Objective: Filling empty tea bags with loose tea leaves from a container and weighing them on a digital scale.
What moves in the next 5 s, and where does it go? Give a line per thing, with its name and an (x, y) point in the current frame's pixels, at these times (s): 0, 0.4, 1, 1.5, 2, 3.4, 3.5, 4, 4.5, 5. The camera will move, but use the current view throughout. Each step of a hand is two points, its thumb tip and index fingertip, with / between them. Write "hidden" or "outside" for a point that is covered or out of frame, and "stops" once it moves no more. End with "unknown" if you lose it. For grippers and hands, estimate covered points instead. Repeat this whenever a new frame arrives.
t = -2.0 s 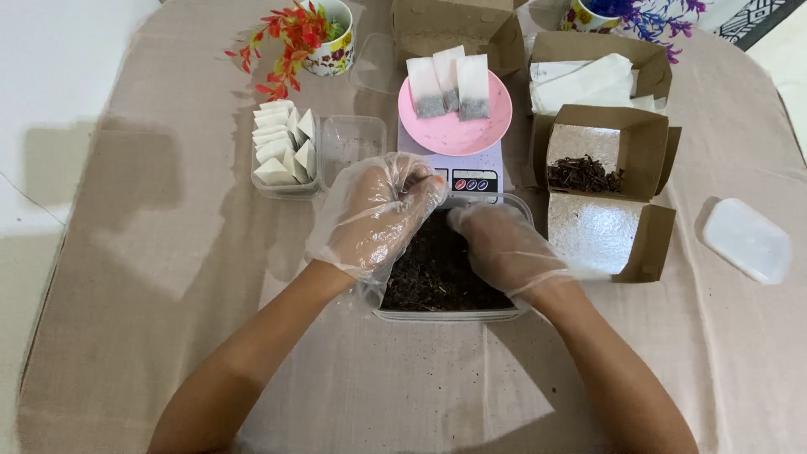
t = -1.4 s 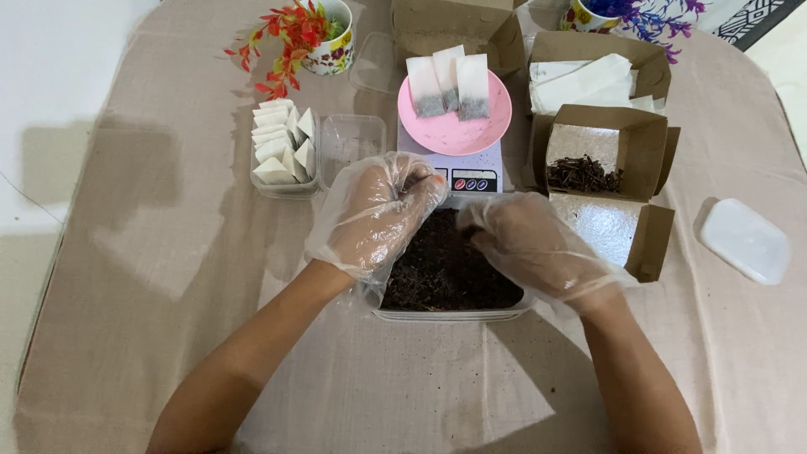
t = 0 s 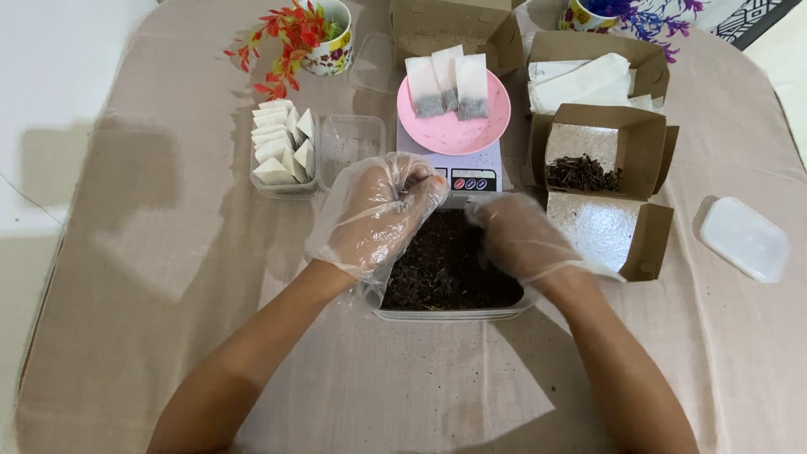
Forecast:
left hand: (439, 179)/(419, 202) (437, 178)/(422, 198) (434, 175)/(425, 195) (434, 179)/(422, 198) (434, 177)/(422, 200) (438, 179)/(417, 209) (443, 180)/(427, 194) stops
right hand: (491, 239)/(474, 227) (501, 225)/(486, 212) (474, 227)/(471, 221) (477, 217)/(474, 218) (471, 228)/(473, 235) (484, 223)/(507, 252) (488, 258)/(473, 226) (461, 244)/(434, 233) (467, 244)/(472, 238) (444, 250)/(417, 241)

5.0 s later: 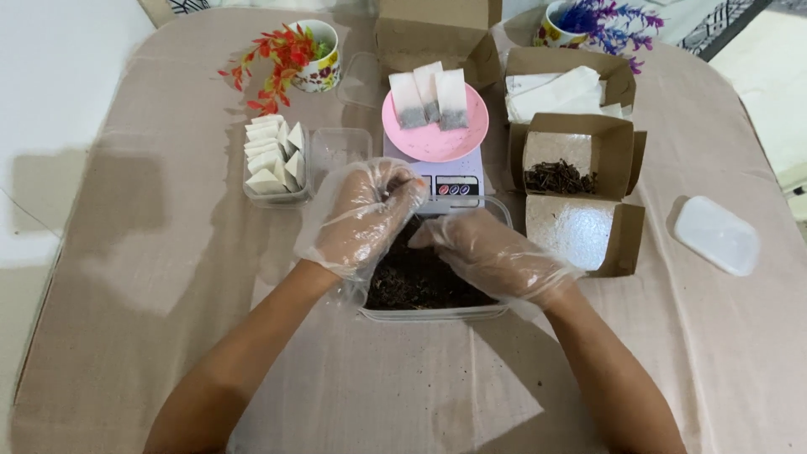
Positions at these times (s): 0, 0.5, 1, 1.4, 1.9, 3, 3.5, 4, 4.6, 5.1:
left hand: (417, 184)/(410, 192) (418, 175)/(409, 184) (417, 170)/(403, 180) (413, 171)/(400, 183) (417, 173)/(406, 186) (412, 165)/(399, 187) (411, 175)/(402, 185) (411, 176)/(405, 181) (410, 174)/(400, 182) (431, 232)/(434, 234)
right hand: (430, 247)/(404, 240) (435, 245)/(434, 238) (484, 230)/(489, 242) (473, 281)/(446, 229) (480, 245)/(479, 253) (467, 229)/(457, 234) (472, 242)/(462, 247) (464, 253)/(458, 259) (466, 253)/(462, 254) (449, 233)/(452, 234)

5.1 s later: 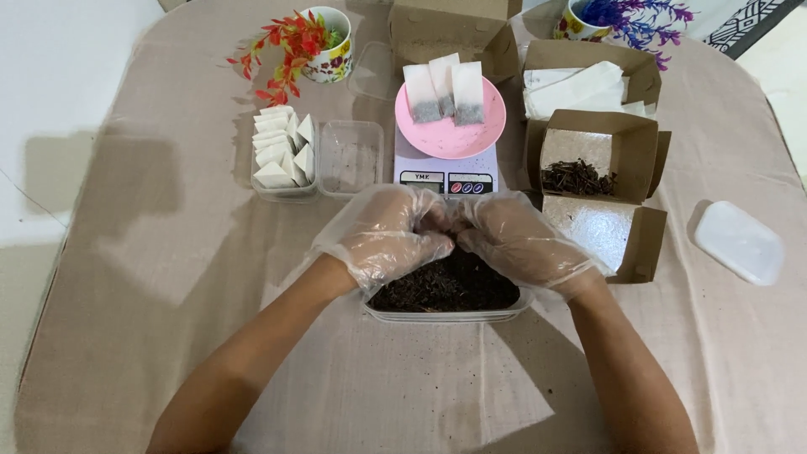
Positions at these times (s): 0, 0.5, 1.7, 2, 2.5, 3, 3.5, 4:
left hand: (444, 235)/(447, 238) (438, 228)/(440, 223) (444, 206)/(429, 225) (444, 211)/(431, 228) (449, 210)/(427, 230) (448, 206)/(425, 237) (455, 201)/(439, 226) (451, 204)/(429, 217)
right hand: (461, 235)/(463, 236) (463, 229)/(459, 235) (480, 242)/(459, 239) (466, 240)/(458, 239) (474, 234)/(465, 234) (470, 230)/(452, 226) (482, 207)/(470, 192) (612, 156)/(586, 152)

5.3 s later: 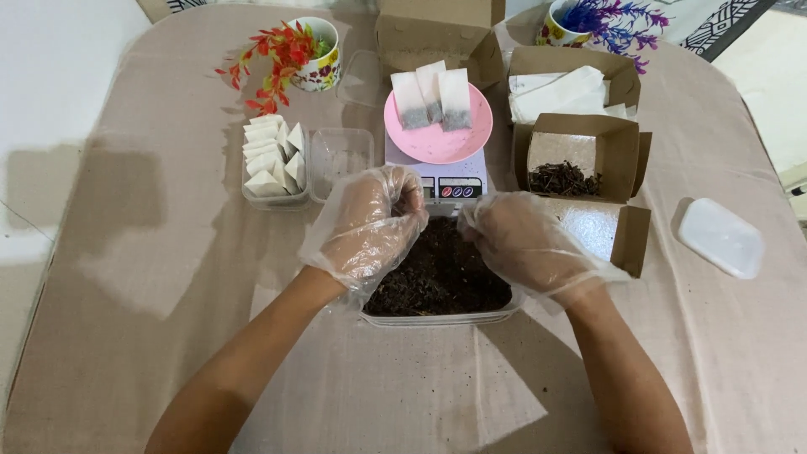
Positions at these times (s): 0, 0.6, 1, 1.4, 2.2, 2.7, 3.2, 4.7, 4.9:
empty white tea bag: hidden hidden hidden hidden hidden hidden hidden (484, 158) (474, 144)
empty white tea bag: hidden hidden hidden hidden hidden hidden hidden (547, 145) (556, 81)
left hand: (420, 208)/(422, 209) (417, 210)/(413, 215) (418, 206)/(407, 224) (426, 197)/(434, 191) (408, 188)/(420, 180) (410, 192)/(422, 183) (408, 194)/(422, 185) (479, 132)/(465, 151) (457, 127)/(446, 134)
right hand: (475, 232)/(471, 233) (472, 251)/(454, 249) (454, 254)/(453, 251) (459, 255)/(430, 242) (549, 110)/(551, 82) (539, 105)/(546, 92) (541, 101)/(548, 91) (526, 113)/(537, 103) (575, 43)/(571, 49)

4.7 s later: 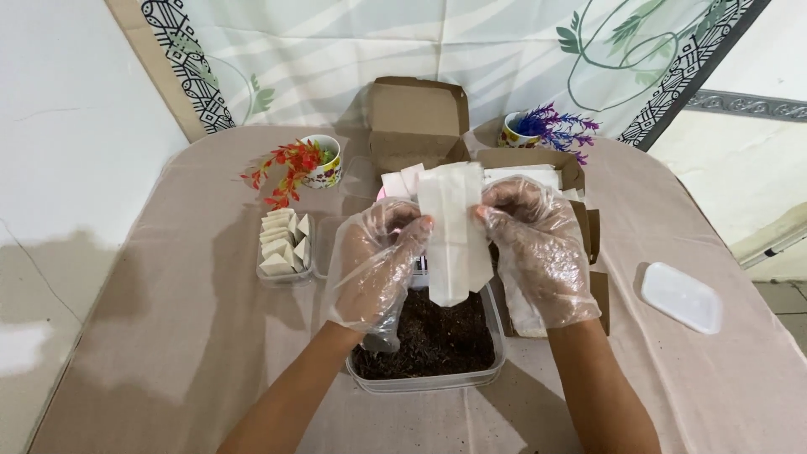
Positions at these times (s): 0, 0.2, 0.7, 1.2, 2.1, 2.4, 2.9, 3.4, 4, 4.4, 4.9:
empty white tea bag: (443, 237) (434, 228) (423, 230) (434, 233) (420, 233) (430, 233) (440, 227) (438, 229) (437, 261) (432, 266) (448, 246)
empty white tea bag: (477, 227) (493, 182) (530, 173) (518, 173) stops
left hand: (432, 220)/(428, 233) (420, 217)/(415, 221) (399, 220)/(388, 239) (420, 226)/(412, 225) (399, 217)/(398, 215) (417, 225)/(418, 222) (377, 219)/(421, 215) (388, 214)/(429, 215) (437, 232)/(429, 259) (443, 239)/(436, 253) (439, 245)/(435, 258)
right hand: (470, 204)/(478, 197) (504, 155)/(502, 159) (559, 167)/(555, 163) (429, 238)/(420, 232) (446, 248)/(420, 223) (434, 252)/(440, 232) (437, 242)/(441, 228) (438, 244)/(442, 219) (441, 238)/(448, 226) (444, 230)/(450, 228) (459, 217)/(460, 224)

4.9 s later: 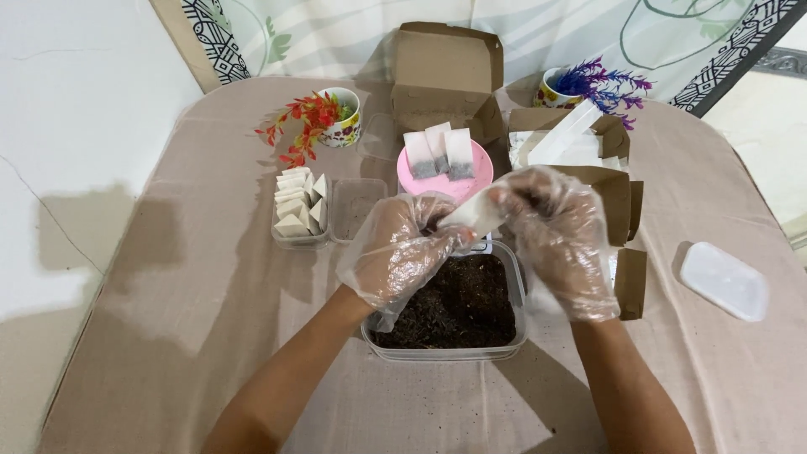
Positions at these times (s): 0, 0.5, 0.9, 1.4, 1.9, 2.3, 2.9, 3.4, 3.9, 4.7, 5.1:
empty white tea bag: (474, 214) (474, 209) (496, 185) (461, 191) (468, 183) (471, 180) (462, 186) (456, 186) (464, 196) (469, 200) (458, 190)
left hand: (464, 213)/(459, 227) (468, 216)/(458, 192) (440, 200)/(434, 198) (456, 213)/(450, 209) (469, 204)/(464, 198) (468, 213)/(465, 205) (457, 208)/(460, 208) (458, 209)/(461, 207) (457, 203)/(461, 171) (469, 221)/(465, 198) (457, 214)/(458, 217)
right hand: (490, 181)/(490, 190) (492, 174)/(496, 185) (525, 160)/(522, 171) (468, 204)/(471, 194) (481, 213)/(480, 195) (475, 218)/(475, 211) (472, 217)/(469, 193) (471, 216)/(471, 191) (487, 213)/(482, 209) (484, 212)/(480, 206) (476, 219)/(469, 209)

